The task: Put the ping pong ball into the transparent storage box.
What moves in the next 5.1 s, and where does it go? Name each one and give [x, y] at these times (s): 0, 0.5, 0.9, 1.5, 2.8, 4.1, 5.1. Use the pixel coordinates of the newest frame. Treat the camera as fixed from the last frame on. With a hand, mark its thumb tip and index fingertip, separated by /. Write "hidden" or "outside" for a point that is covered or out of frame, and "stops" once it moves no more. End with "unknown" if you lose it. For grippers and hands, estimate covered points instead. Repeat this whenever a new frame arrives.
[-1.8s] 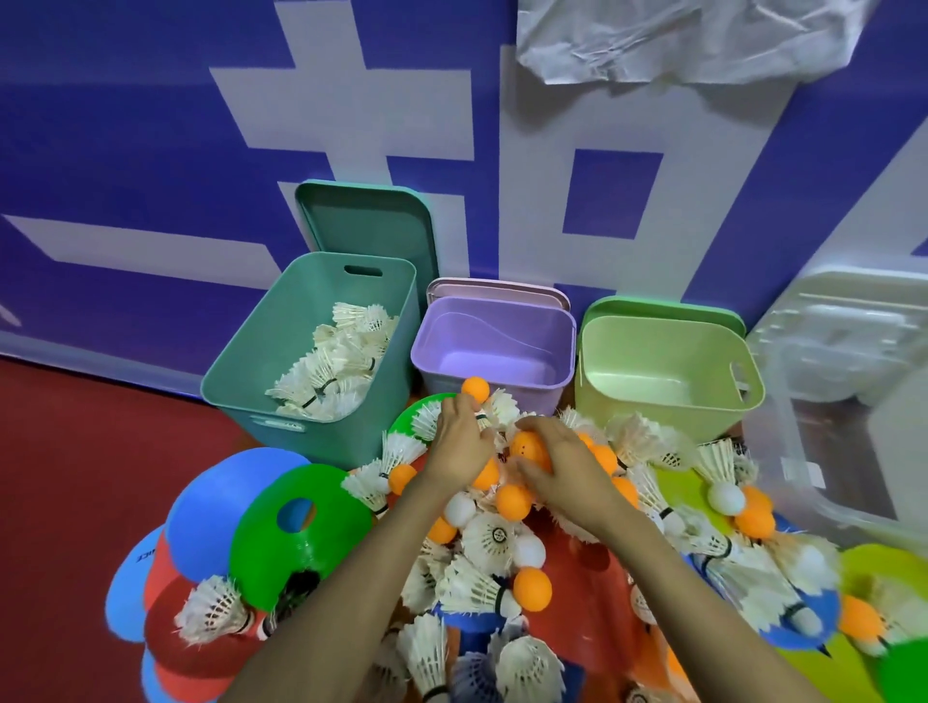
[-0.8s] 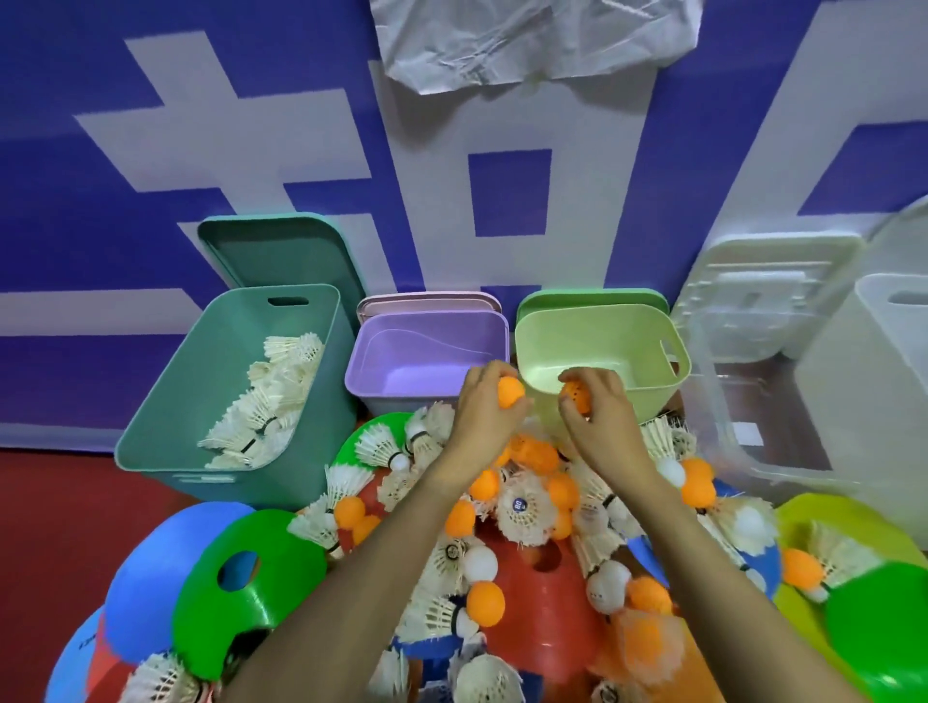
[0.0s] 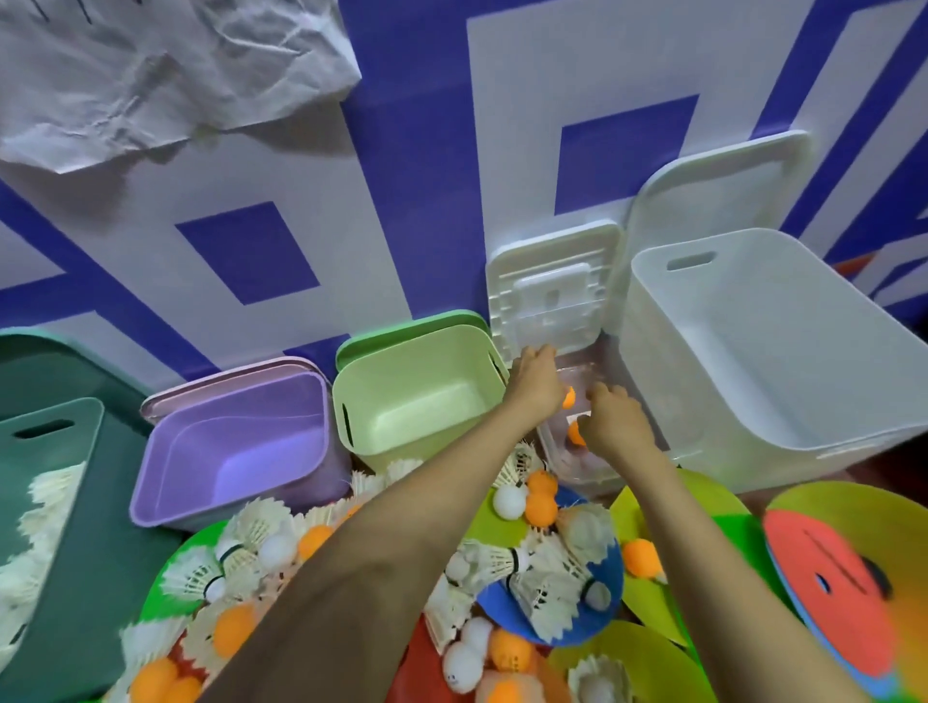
orange ping pong ball: [567, 396] [580, 372] [580, 372] [580, 372] hidden hidden hidden
orange ping pong ball: [577, 432] [566, 490] [566, 490] [566, 490] hidden hidden hidden
orange ping pong ball: hidden hidden [344, 536] [360, 515] [568, 414] [568, 414] hidden
orange ping pong ball: hidden hidden hidden hidden hidden [356, 572] [577, 426]
white ping pong ball: hidden hidden hidden hidden hidden [485, 487] [611, 395]
left hand: [561, 384]/[551, 351] [396, 494]/[398, 472] [286, 552]/[290, 545] [323, 538]/[318, 515] [525, 430]/[528, 408] [411, 524]/[411, 477] [564, 400]/[574, 365]
right hand: [592, 416]/[595, 392] [461, 477]/[461, 454] [351, 541]/[342, 504] [361, 520]/[362, 481] [570, 443]/[572, 423] [466, 515]/[471, 454] [603, 434]/[606, 415]

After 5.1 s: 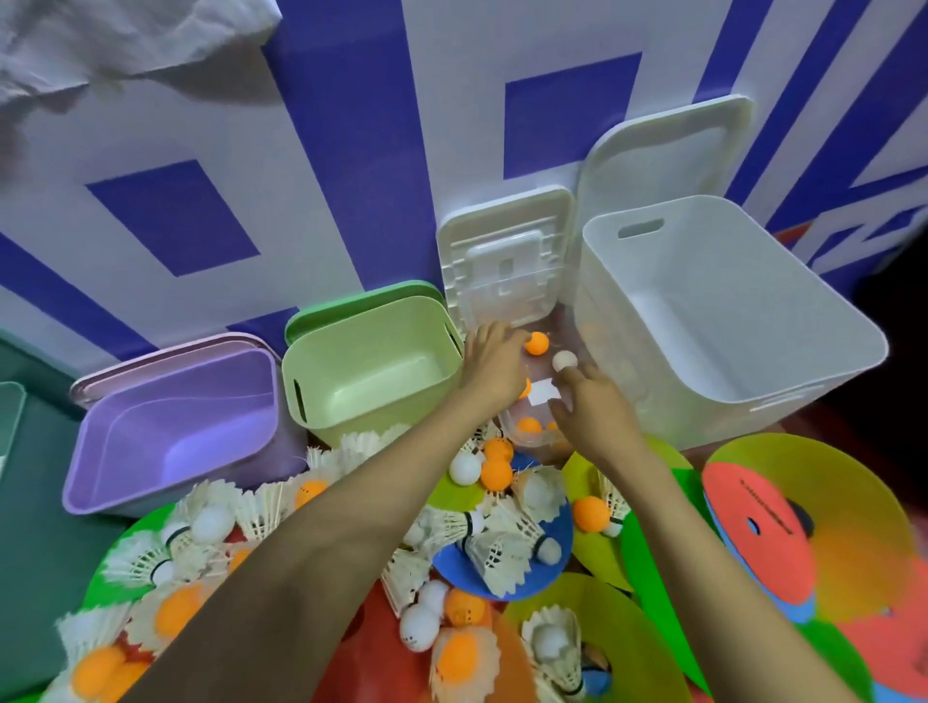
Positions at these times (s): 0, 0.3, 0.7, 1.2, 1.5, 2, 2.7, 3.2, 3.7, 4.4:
white ping pong ball: [564, 361] [548, 336] stops
white ping pong ball: [465, 468] [466, 467] [467, 464] [423, 461] [460, 402] [504, 412] [569, 426] [569, 426] hidden hidden
orange ping pong ball: [496, 475] [496, 475] [485, 474] [476, 461] [546, 359] [561, 376] hidden hidden hidden hidden
orange ping pong ball: [590, 515] [590, 515] [590, 515] [590, 515] [590, 515] [590, 515] [587, 514] [585, 500] [592, 476] [566, 397]
left hand: [517, 366]/[526, 332] [465, 456]/[464, 425] [458, 476]/[462, 449] [418, 473]/[419, 436] [463, 413]/[453, 378] [525, 360]/[520, 336] [530, 530]/[535, 502] [537, 502]/[539, 458] [548, 497]/[533, 459] [530, 365]/[529, 354]
right hand: [554, 397]/[557, 379] [501, 469]/[493, 445] [491, 455]/[484, 437] [487, 455]/[481, 439] [535, 363]/[558, 348] [570, 379]/[574, 373] [595, 520]/[582, 484] [591, 502]/[588, 476] [583, 489]/[589, 453] [572, 388]/[582, 368]

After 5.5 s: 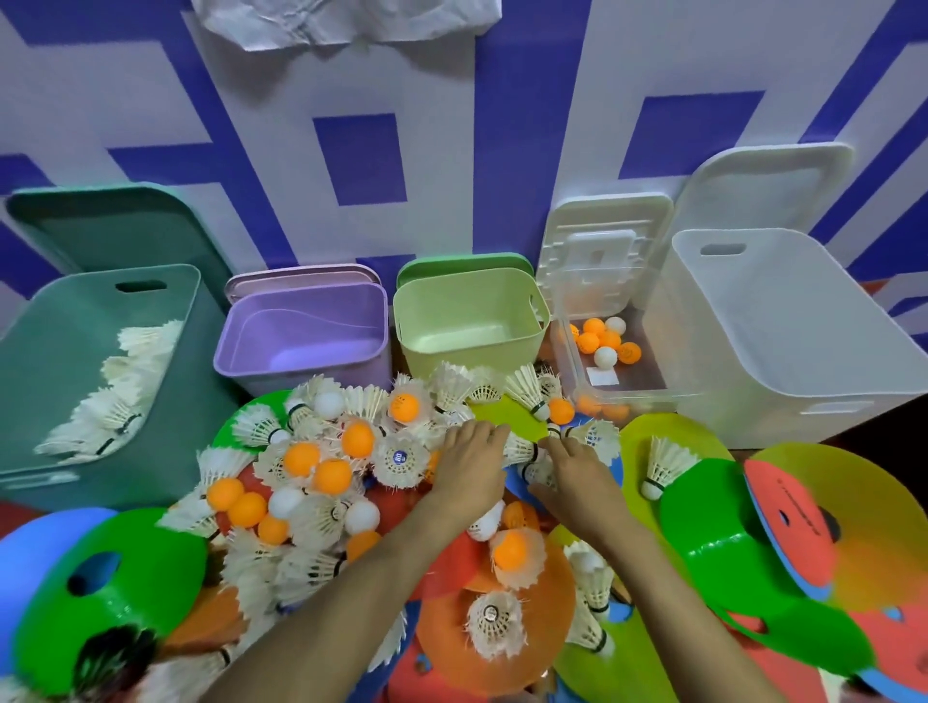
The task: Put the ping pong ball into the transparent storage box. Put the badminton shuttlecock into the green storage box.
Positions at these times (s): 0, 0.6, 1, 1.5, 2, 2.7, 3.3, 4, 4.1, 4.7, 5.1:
white feather shuttlecock: [515, 449] [514, 431] [389, 339] [70, 359] [152, 451] hidden hidden hidden hidden hidden hidden
white feather shuttlecock: [541, 467] [549, 445] [437, 359] [149, 332] [120, 363] hidden hidden hidden hidden hidden hidden
white feather shuttlecock: [220, 467] [220, 467] [220, 467] [220, 467] [220, 467] [220, 467] [203, 447] [180, 419] [179, 421] [80, 350] [129, 415]
white feather shuttlecock: [258, 426] [258, 426] [258, 426] [258, 426] [258, 426] [258, 426] [258, 426] [198, 370] [190, 362] [119, 294] [122, 343]
left hand: [502, 459]/[506, 415] [514, 437]/[508, 416] [360, 338]/[370, 320] [31, 373]/[38, 345] [117, 463]/[139, 442] [145, 412]/[154, 392] [207, 451]/[235, 431] [154, 431]/[162, 431] [153, 432]/[161, 432] [74, 376]/[86, 365] [87, 440]/[116, 438]
right hand: [529, 477]/[537, 434] [537, 450]/[544, 421] [429, 367]/[430, 344] [139, 339]/[148, 314] [122, 368]/[124, 351] [198, 364]/[199, 351] [289, 410]/[290, 381] [257, 422]/[243, 413] [260, 413]/[250, 411] [150, 309]/[152, 308] [145, 341]/[147, 336]

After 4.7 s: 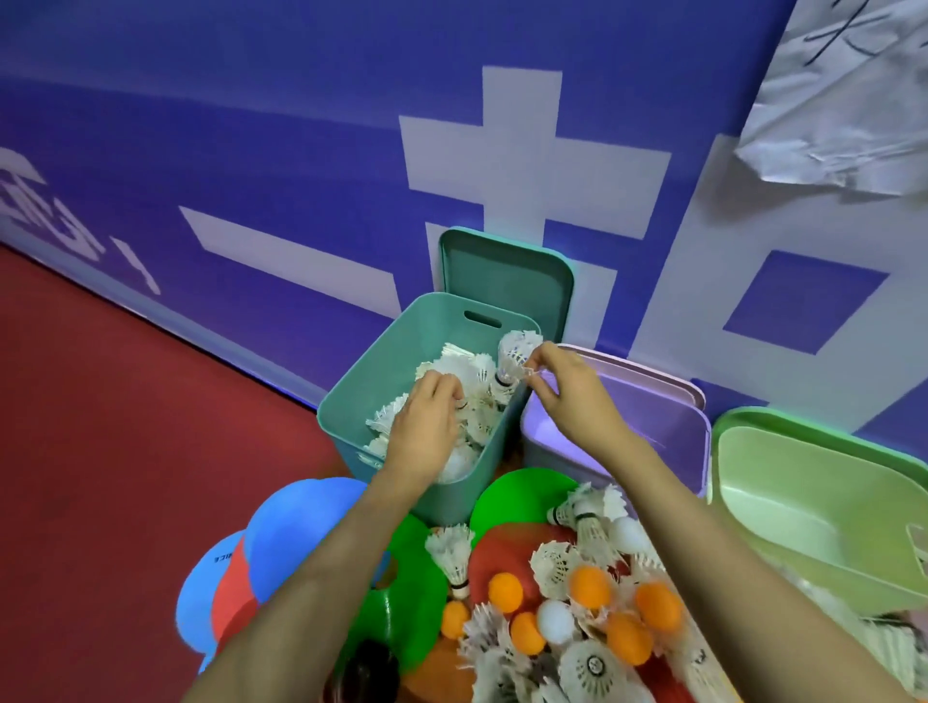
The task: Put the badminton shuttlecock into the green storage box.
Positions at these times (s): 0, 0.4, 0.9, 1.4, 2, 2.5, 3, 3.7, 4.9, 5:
white feather shuttlecock: [455, 380] [437, 431] [447, 416] hidden hidden hidden hidden hidden hidden hidden
white feather shuttlecock: [518, 355] [468, 375] [491, 374] [501, 386] hidden hidden hidden hidden hidden hidden
white feather shuttlecock: hidden hidden hidden hidden [560, 563] [560, 528] [546, 519] [532, 484] [444, 388] [464, 380]
white feather shuttlecock: hidden hidden hidden hidden [595, 510] [586, 507] [583, 516] [587, 476] [475, 382] [492, 386]
left hand: [446, 401]/[456, 396] [408, 440]/[423, 448] [441, 429]/[442, 426] [511, 448]/[521, 440] [547, 542]/[551, 526] [533, 496]/[536, 489] [513, 499]/[523, 505] [495, 475]/[510, 475] [416, 393]/[424, 380] [439, 388]/[445, 370]
right hand: [529, 375]/[531, 375] [484, 380]/[483, 374] [506, 383]/[502, 376] [552, 435]/[550, 427] [595, 503]/[606, 482] [583, 494]/[589, 488] [547, 548]/[598, 514] [577, 491]/[591, 475] [489, 400]/[482, 390] [503, 388]/[497, 376]

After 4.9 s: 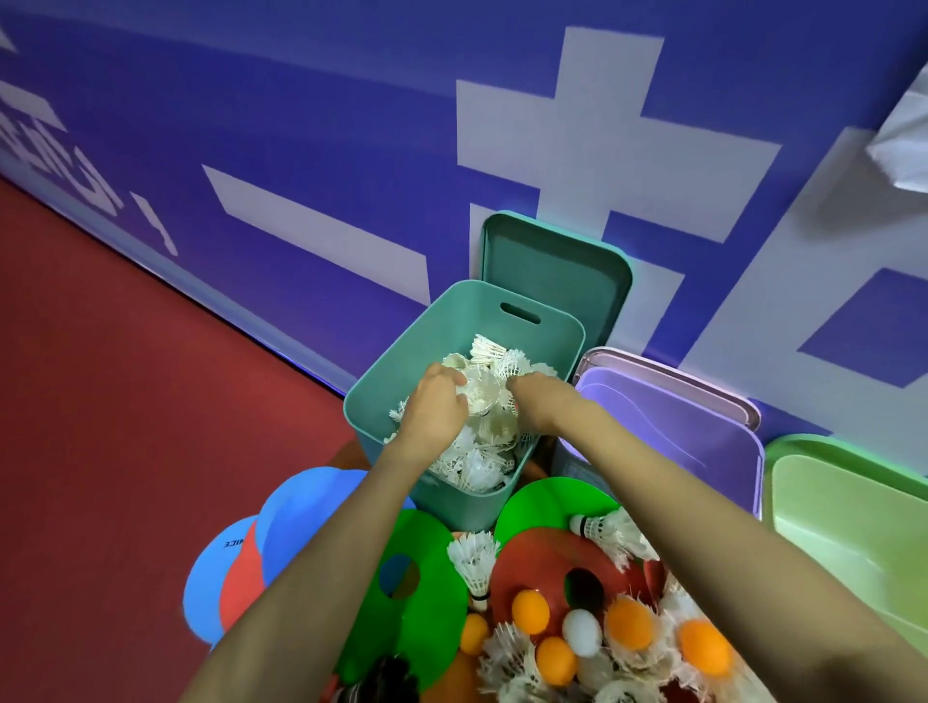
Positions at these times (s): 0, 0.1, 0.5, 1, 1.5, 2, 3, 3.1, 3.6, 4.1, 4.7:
white feather shuttlecock: [480, 387] [502, 381] [532, 397] hidden hidden hidden hidden hidden hidden hidden hidden
white feather shuttlecock: [512, 383] [531, 388] hidden hidden hidden hidden hidden hidden hidden hidden hidden
white feather shuttlecock: [474, 564] [474, 564] [474, 564] [474, 564] [487, 578] [562, 531] [444, 405] [437, 406] hidden hidden hidden
white feather shuttlecock: [613, 533] [613, 533] [613, 533] [613, 536] [609, 533] [635, 501] [474, 376] [472, 391] hidden hidden hidden
left hand: [450, 391]/[458, 377] [475, 387]/[481, 368] [506, 415]/[519, 396] [572, 516]/[587, 501] [469, 564]/[488, 550] [544, 548]/[577, 537] [413, 410]/[438, 415] [409, 417]/[432, 425] [479, 436]/[494, 423] [565, 551]/[579, 517] [602, 552]/[586, 543]
right hand: [527, 404]/[519, 392] [543, 393]/[536, 378] [568, 398]/[565, 391] [642, 542]/[643, 507] [643, 543]/[634, 535] [663, 497]/[651, 478] [488, 382]/[468, 369] [481, 398]/[462, 390] [537, 407]/[525, 396] [614, 530]/[595, 510] [703, 572]/[693, 547]

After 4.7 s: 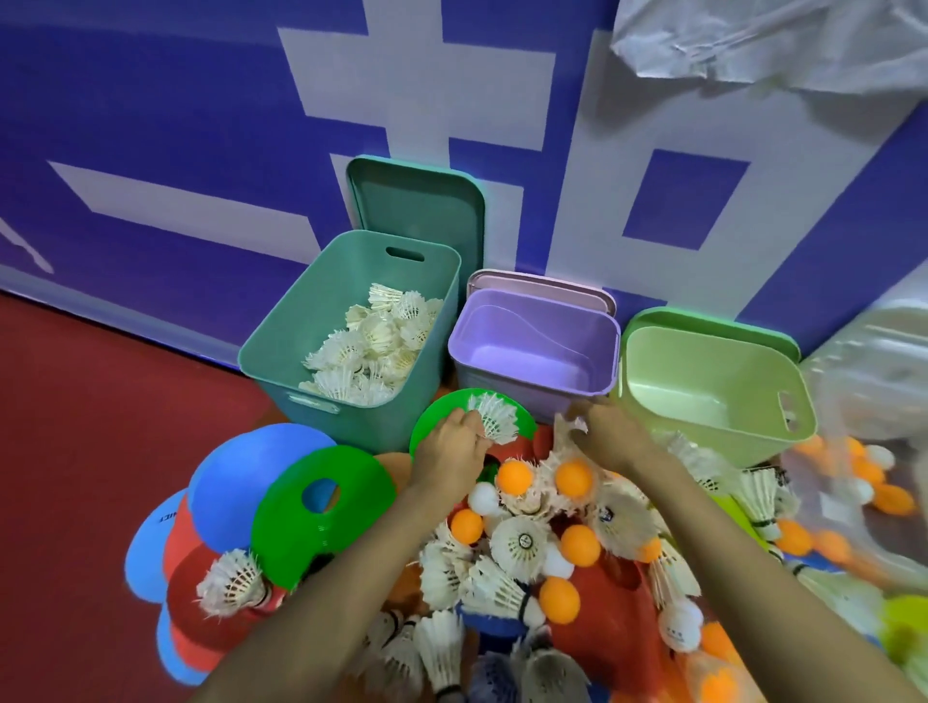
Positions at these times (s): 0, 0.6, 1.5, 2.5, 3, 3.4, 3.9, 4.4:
white feather shuttlecock: [492, 419] [505, 407] [481, 358] [375, 345] hidden hidden hidden hidden
white feather shuttlecock: [568, 433] [561, 431] [516, 343] [411, 319] hidden hidden hidden hidden
orange ping pong ball: [443, 495] [443, 495] [443, 495] [443, 495] [444, 492] [452, 490] [525, 436] [818, 439]
orange ping pong ball: [515, 477] [515, 477] [515, 477] [515, 477] [500, 456] [499, 457] [587, 412] [918, 481]
left hand: [489, 431]/[478, 429] [493, 418]/[491, 415] [461, 379]/[466, 374] [364, 363]/[380, 336] [446, 497]/[443, 464] [455, 501]/[446, 467] [525, 451]/[529, 413] [825, 455]/[843, 421]
right hand: [575, 430]/[569, 415] [578, 404]/[580, 409] [535, 352]/[532, 351] [429, 319]/[420, 301] [498, 458]/[491, 425] [496, 451]/[506, 428] [575, 423]/[574, 387] [892, 480]/[918, 467]

